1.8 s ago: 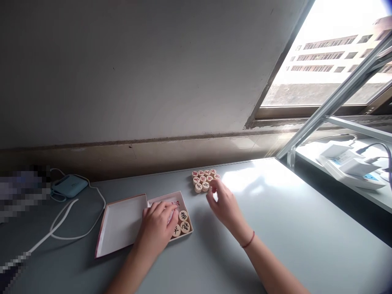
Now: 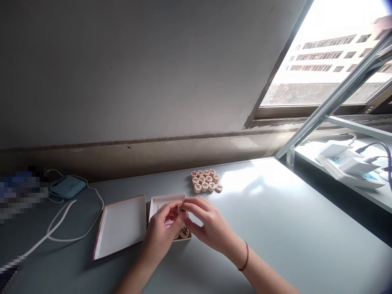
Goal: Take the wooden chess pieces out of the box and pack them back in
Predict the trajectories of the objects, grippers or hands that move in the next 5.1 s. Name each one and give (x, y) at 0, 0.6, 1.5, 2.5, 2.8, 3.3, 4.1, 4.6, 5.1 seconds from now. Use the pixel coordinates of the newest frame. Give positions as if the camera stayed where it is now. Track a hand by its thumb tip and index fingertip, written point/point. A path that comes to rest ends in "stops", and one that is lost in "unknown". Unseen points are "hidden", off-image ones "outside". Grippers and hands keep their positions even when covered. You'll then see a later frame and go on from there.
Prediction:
wooden chess piece, black character: (182, 210) (220, 187) stops
wooden chess piece, black character: hidden (155, 234) (155, 234) (185, 206) (201, 203) (201, 203) hidden hidden hidden
wooden chess piece, black character: hidden hidden hidden (157, 232) (159, 232) (158, 235) (201, 199) (201, 201) (200, 198)
left hand: (184, 212)/(184, 204) (149, 206)/(151, 195) (154, 207)/(156, 200) (170, 221)/(169, 220) (163, 237)/(162, 226) (159, 238)/(158, 236) (165, 221)/(165, 219) (164, 221)/(166, 220) (164, 226)/(169, 222)
right hand: (187, 217)/(178, 210) (221, 190)/(222, 189) (186, 207)/(193, 222) (190, 215)/(183, 210) (203, 206)/(203, 205) (202, 205)/(202, 205) (197, 202)/(198, 200) (204, 206)/(204, 202) (201, 201)/(202, 200)

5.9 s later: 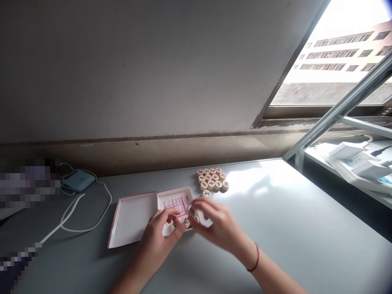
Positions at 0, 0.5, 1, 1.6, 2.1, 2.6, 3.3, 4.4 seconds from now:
wooden chess piece, black character: (192, 211) (216, 198) hidden hidden hidden hidden hidden hidden
wooden chess piece, black character: (175, 225) (175, 226) (177, 222) (209, 198) (215, 194) stops
wooden chess piece, black character: (186, 222) (186, 222) (186, 222) (186, 222) (186, 222) (186, 222) (186, 219) (222, 195)
left hand: (181, 222)/(180, 219) (178, 231)/(177, 224) (175, 221)/(178, 221) (180, 219)/(181, 221) (182, 226)/(186, 218) (182, 225)/(187, 220) (182, 223)/(185, 219) (182, 225)/(184, 224)
right hand: (196, 214)/(195, 214) (218, 200)/(219, 202) (205, 206)/(202, 202) (210, 205)/(207, 204) (221, 199)/(218, 196) (214, 197)/(219, 198) (193, 221)/(192, 219) (224, 198)/(218, 199)

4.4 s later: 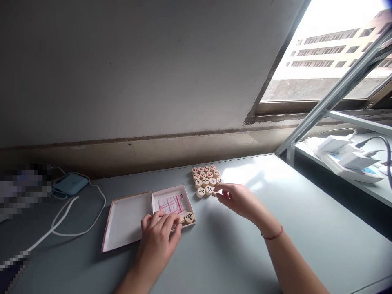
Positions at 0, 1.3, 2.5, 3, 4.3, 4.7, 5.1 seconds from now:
wooden chess piece, black character: (181, 220) (216, 189) stops
wooden chess piece, black character: (189, 217) (189, 217) (226, 191) (225, 189) hidden hidden hidden
wooden chess piece, black character: hidden hidden (186, 220) (188, 221) (224, 188) stops
left hand: (177, 224)/(179, 223) (182, 224)/(183, 214) (187, 225)/(185, 218) (184, 222)/(187, 221) (151, 212)/(155, 204) (153, 212)/(159, 214) (161, 217)/(163, 211)
right hand: (218, 196)/(213, 197) (213, 196)/(214, 197) (232, 194)/(230, 195) (227, 191)/(226, 193) (224, 192)/(227, 192) (225, 191)/(228, 189) (184, 202)/(182, 202)

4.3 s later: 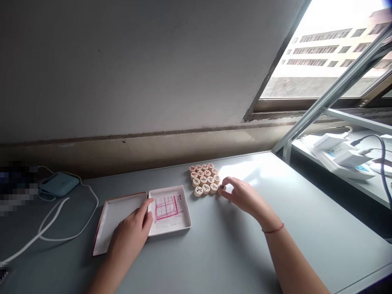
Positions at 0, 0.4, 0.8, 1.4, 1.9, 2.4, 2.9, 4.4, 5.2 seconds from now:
white cardboard box base: (169, 211) (170, 209) (171, 206) (172, 208) (175, 202) stops
red-edged box lid: (121, 222) (124, 223) (125, 223) (127, 217) stops
folded plastic chessboard sheet: (168, 207) (168, 207) (168, 206) (164, 203) (213, 212) stops
left hand: (147, 213)/(151, 204) (149, 213)/(155, 214) (157, 218)/(159, 211) (155, 238)/(158, 237) (157, 230)/(156, 237) (160, 225)/(159, 218) (172, 247)/(169, 258) stops
right hand: (222, 190)/(225, 191) (223, 190)/(225, 188) (182, 202)/(179, 202) (175, 197)/(173, 199) (216, 212)/(213, 203) (210, 216)/(206, 212) (182, 244)/(184, 252) stops

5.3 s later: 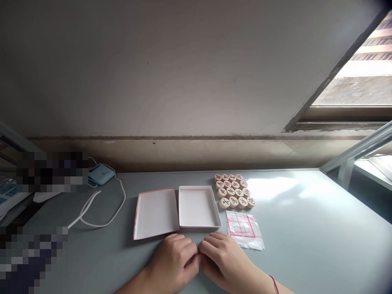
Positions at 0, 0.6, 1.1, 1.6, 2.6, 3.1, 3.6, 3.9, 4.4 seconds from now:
white cardboard box base: (198, 208) (198, 208) (198, 207) (200, 224) (203, 226) (205, 235) (204, 238) stops
folded plastic chessboard sheet: (244, 229) (241, 227) (241, 222) (197, 226) (203, 243) stops
wooden chess piece, red character: (217, 177) (217, 177) (217, 177) (217, 177) (215, 177) (210, 176) (190, 213) (189, 213) hidden
wooden chess piece, red character: hidden hidden hidden hidden hidden hidden hidden (206, 206) (187, 213)
left hand: (195, 253)/(190, 265) (194, 251)/(191, 263) (186, 232)/(192, 229) (190, 250)/(195, 252) (179, 200)/(181, 200) (180, 203)/(181, 207) (174, 204)/(186, 199) (190, 215)/(190, 206) (183, 221)/(190, 208)
right hand: (206, 255)/(210, 264) (237, 234)/(249, 239) (244, 229)/(254, 238) (204, 233)/(206, 235) (215, 178)/(214, 176) (208, 178)/(204, 172) (191, 217)/(185, 209) (205, 210)/(197, 207) (189, 218)/(186, 220)

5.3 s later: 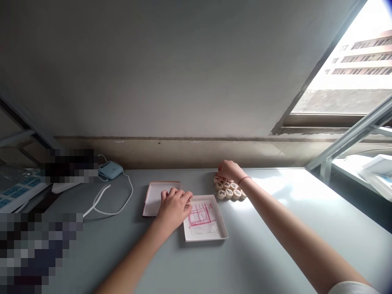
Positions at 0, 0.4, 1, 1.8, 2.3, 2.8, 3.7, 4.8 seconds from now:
wooden chess piece, red character: (220, 171) (202, 188) (197, 202) hidden hidden hidden hidden hidden
wooden chess piece, red character: hidden hidden (211, 189) (196, 201) (196, 201) (196, 201) hidden (203, 202)
wooden chess piece, red character: (229, 172) (229, 172) (229, 172) (229, 172) (229, 172) (227, 172) (211, 192) (211, 201)
left hand: (190, 204)/(191, 200) (199, 203)/(196, 183) (197, 205)/(197, 207) (186, 205)/(191, 196) (190, 205)/(191, 199) (193, 206)/(191, 200) (209, 199)/(214, 185) (199, 207)/(198, 197)
right hand: (219, 175)/(218, 173) (201, 185)/(200, 182) (209, 189)/(210, 189) (200, 205)/(196, 206) (204, 193)/(203, 191) (225, 175)/(225, 173) (208, 194)/(208, 191) (213, 206)/(204, 200)

